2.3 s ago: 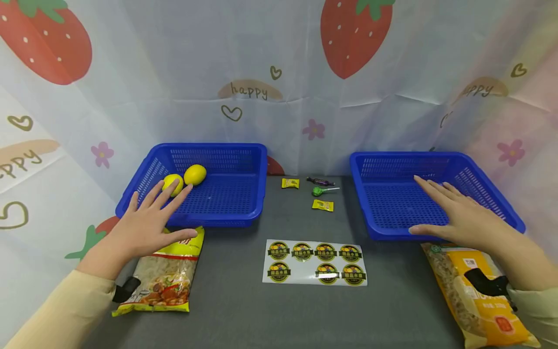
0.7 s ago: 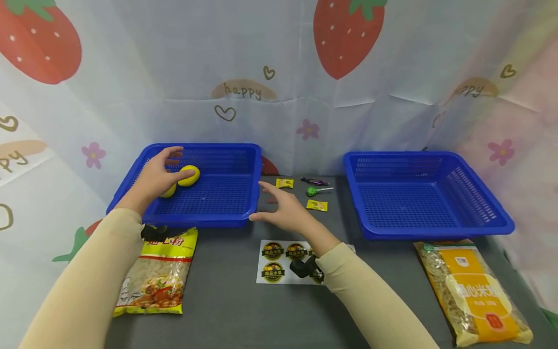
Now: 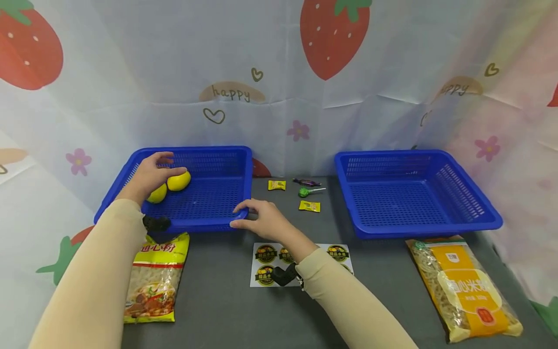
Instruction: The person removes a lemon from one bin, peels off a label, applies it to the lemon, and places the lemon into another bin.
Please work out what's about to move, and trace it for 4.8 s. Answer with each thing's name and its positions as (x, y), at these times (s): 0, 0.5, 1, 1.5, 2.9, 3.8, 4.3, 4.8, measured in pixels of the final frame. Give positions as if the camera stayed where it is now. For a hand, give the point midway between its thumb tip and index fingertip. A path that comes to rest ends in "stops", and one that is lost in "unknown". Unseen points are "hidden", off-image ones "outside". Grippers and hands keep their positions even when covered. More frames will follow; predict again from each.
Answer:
yellow lemon: (179, 180) (179, 180) (179, 180) (192, 182) (189, 163) (238, 198) (279, 212) (293, 223)
left hand: (185, 161) (185, 160) (194, 169) (195, 181) (194, 158) (238, 187) (272, 206) (285, 218)
right hand: (233, 215) (242, 221) (246, 221) (246, 221) (237, 232) (258, 199) (280, 209) (292, 217)

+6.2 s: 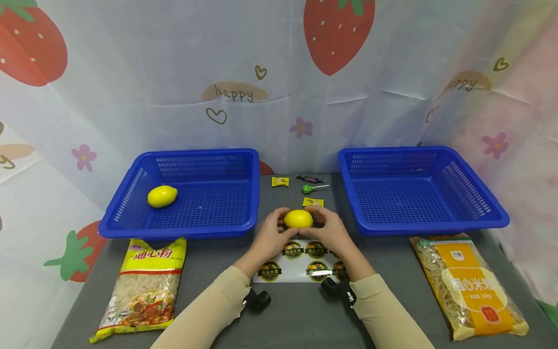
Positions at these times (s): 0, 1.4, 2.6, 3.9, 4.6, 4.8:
yellow lemon: (298, 220) (298, 221) (298, 221) (298, 220) (302, 225) (302, 233)
round black and gold sticker: (269, 251) (269, 251) (273, 255) (275, 254) (279, 253) (280, 251)
left hand: (289, 215) (266, 245) (266, 250) (270, 247) (278, 248) (279, 246)
right hand: (297, 215) (311, 242) (309, 242) (303, 217) (293, 216) (296, 223)

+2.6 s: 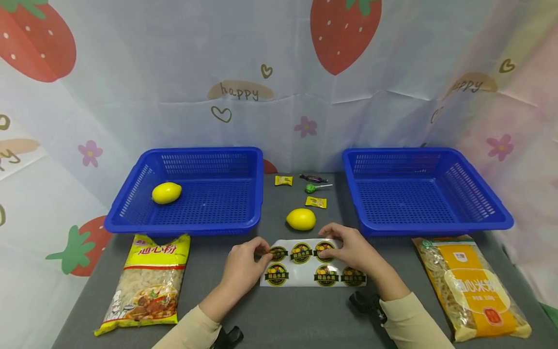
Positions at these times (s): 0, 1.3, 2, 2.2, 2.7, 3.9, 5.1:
yellow lemon: (301, 219) (301, 219) (305, 224) (305, 232) (303, 244) stops
round black and gold sticker: (276, 253) (278, 252) (282, 251) (283, 249) (284, 247) (285, 246) (289, 247)
left hand: (269, 248) (273, 245) (281, 246) (282, 245) (283, 242) stops
right hand: (312, 241) (306, 216) (296, 215) (299, 222) (297, 231) stops

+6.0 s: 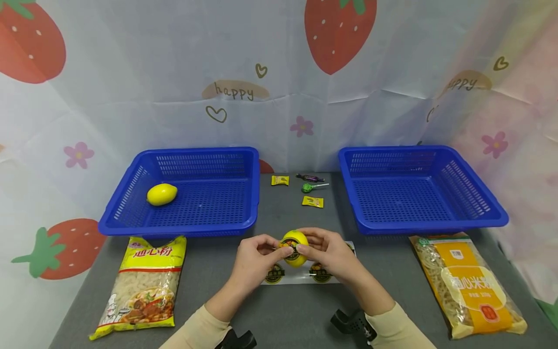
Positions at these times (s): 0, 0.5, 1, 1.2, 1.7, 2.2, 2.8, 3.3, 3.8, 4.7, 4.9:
yellow lemon: (295, 248) (295, 248) (299, 249) (300, 249) (302, 245) (300, 242) (302, 244) (304, 246) (305, 248) stops
round black and gold sticker: (290, 249) (294, 249) (297, 247) (298, 248) (301, 245) stops
left hand: (283, 245) (283, 245) (284, 243) (284, 244) (281, 240) (288, 234) (288, 235) (288, 236) (293, 237) stops
right hand: (292, 234) (293, 234) (296, 233) (297, 233) (300, 230) (299, 227) (296, 231) (298, 230) (305, 229) (408, 184) (428, 183)

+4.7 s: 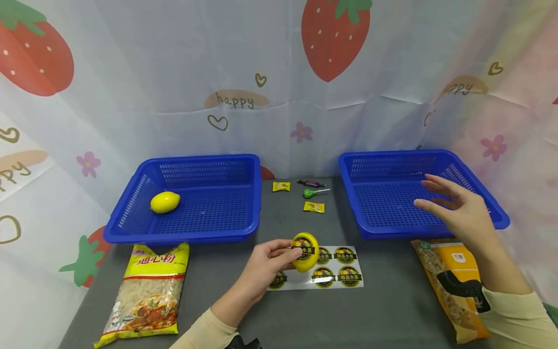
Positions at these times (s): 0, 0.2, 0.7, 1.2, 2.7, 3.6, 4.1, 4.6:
yellow lemon: (304, 251) (306, 251) (313, 253) (327, 247) (442, 191) stops
round black and gold sticker: (303, 249) (304, 249) (311, 249) (325, 240) hidden (441, 189) stops
left hand: (295, 242) (297, 242) (302, 241) (316, 237) (358, 214) (322, 226) (285, 220) (236, 192)
right hand: (408, 187) (428, 186) (465, 196) (467, 207) (467, 208) (452, 195) (392, 190) (302, 194)

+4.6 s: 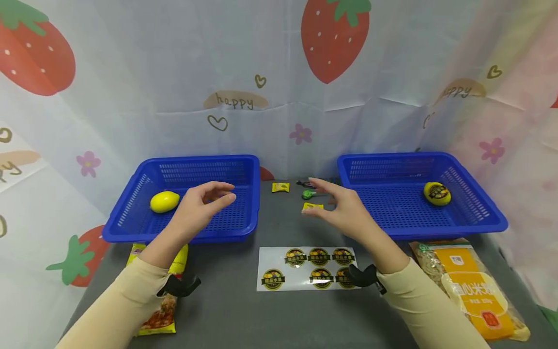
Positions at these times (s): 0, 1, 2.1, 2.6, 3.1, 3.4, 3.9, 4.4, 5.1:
yellow lemon: (165, 202) (165, 202) (171, 202) (182, 188) (193, 190) (200, 193) (227, 208) (265, 218) (301, 219)
left hand: (235, 192) (191, 170) (184, 197) (192, 183) (200, 184) (206, 186) (231, 201) (266, 210) (290, 216)
right hand: (301, 195) (250, 213) (248, 213) (248, 214) (249, 214) (250, 214) (258, 211) (270, 214) (301, 215)

